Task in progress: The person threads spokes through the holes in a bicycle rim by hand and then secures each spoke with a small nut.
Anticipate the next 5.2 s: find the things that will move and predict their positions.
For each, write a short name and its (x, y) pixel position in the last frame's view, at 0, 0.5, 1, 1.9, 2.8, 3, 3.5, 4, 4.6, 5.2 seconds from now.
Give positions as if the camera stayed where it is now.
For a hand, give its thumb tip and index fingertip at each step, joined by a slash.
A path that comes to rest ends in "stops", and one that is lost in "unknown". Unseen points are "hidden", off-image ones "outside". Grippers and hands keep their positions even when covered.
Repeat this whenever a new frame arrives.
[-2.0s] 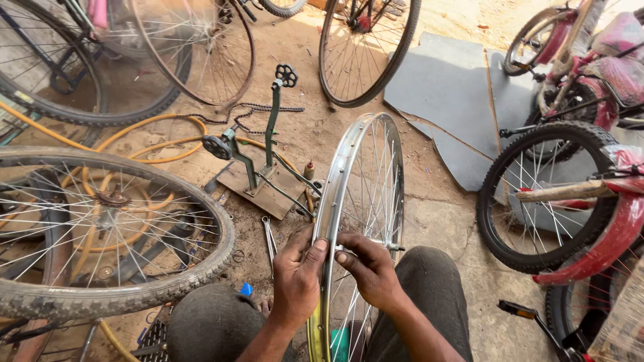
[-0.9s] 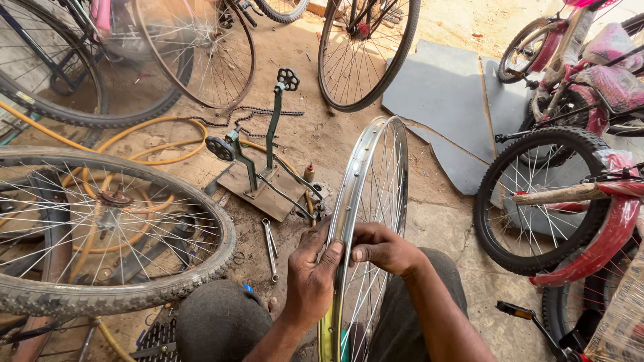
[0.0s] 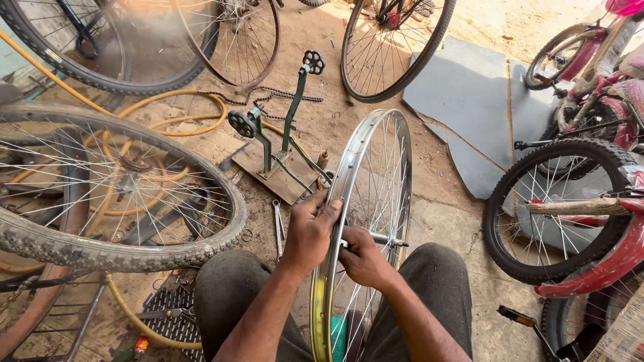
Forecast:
silver spoked bicycle rim: (364, 229) (369, 220) (366, 224) (369, 222) (371, 223) (372, 222) (372, 224) (374, 220) stops
small metal spoke wrench: (344, 243) (345, 242) (347, 236) (351, 224) (364, 233) (359, 230) (361, 237) (363, 245) (366, 233) hidden
left hand: (336, 201)/(340, 217) (337, 214)/(346, 216) (333, 209)/(338, 218) (333, 213)/(340, 206) (342, 225)/(353, 212) (343, 225)/(356, 213) (341, 233)/(356, 215) (344, 233)/(357, 213) (341, 220)/(355, 216) (344, 221)/(350, 201)
right hand: (333, 244)/(329, 244) (345, 250)/(337, 243) (328, 249)/(333, 250) (353, 232)/(348, 220) (347, 231)/(357, 233) (355, 241)/(350, 230) (349, 244)/(341, 220) (347, 228)/(360, 237) (354, 236)/(358, 228) (353, 243)/(345, 217)

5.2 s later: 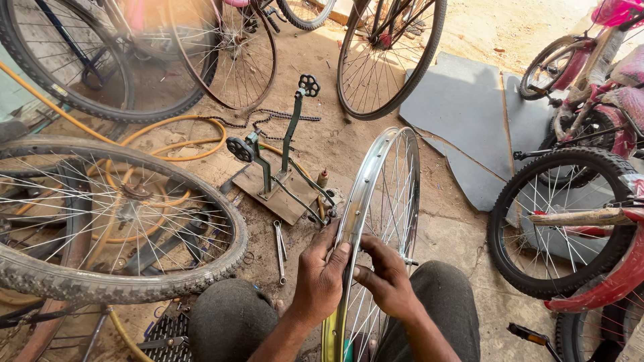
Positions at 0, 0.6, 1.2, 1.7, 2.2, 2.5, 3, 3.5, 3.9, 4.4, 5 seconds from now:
silver spoked bicycle rim: (372, 239) (374, 241) (378, 240) (376, 238) (374, 240) (373, 237) (378, 238) (379, 239) (381, 239) (377, 242) (377, 251)
small metal spoke wrench: hidden hidden hidden (357, 261) (361, 253) hidden hidden hidden hidden (360, 257) (371, 258)
right hand: (356, 266)/(347, 240) (360, 263)/(353, 255) (338, 261)/(342, 253) (343, 260)/(336, 262) (356, 268)/(352, 252) (355, 256)/(341, 244) (360, 255)/(346, 248) (360, 264)/(350, 250) (354, 271)/(350, 241) (346, 251)/(350, 248) (360, 264)/(354, 250)

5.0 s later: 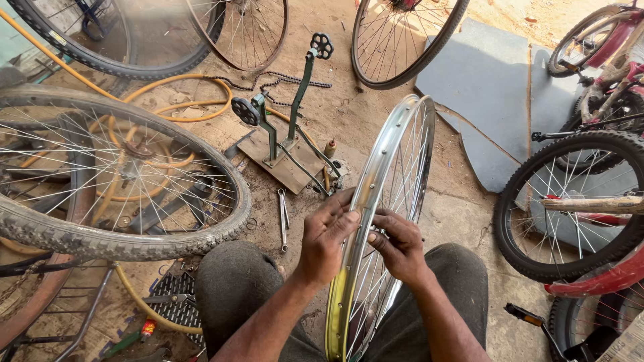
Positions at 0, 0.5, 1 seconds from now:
left hand: (352, 214)/(363, 194) (339, 185)/(365, 193) (326, 183)/(346, 182)
right hand: (364, 235)/(359, 221) (361, 242)/(347, 230) (359, 253)/(354, 225)

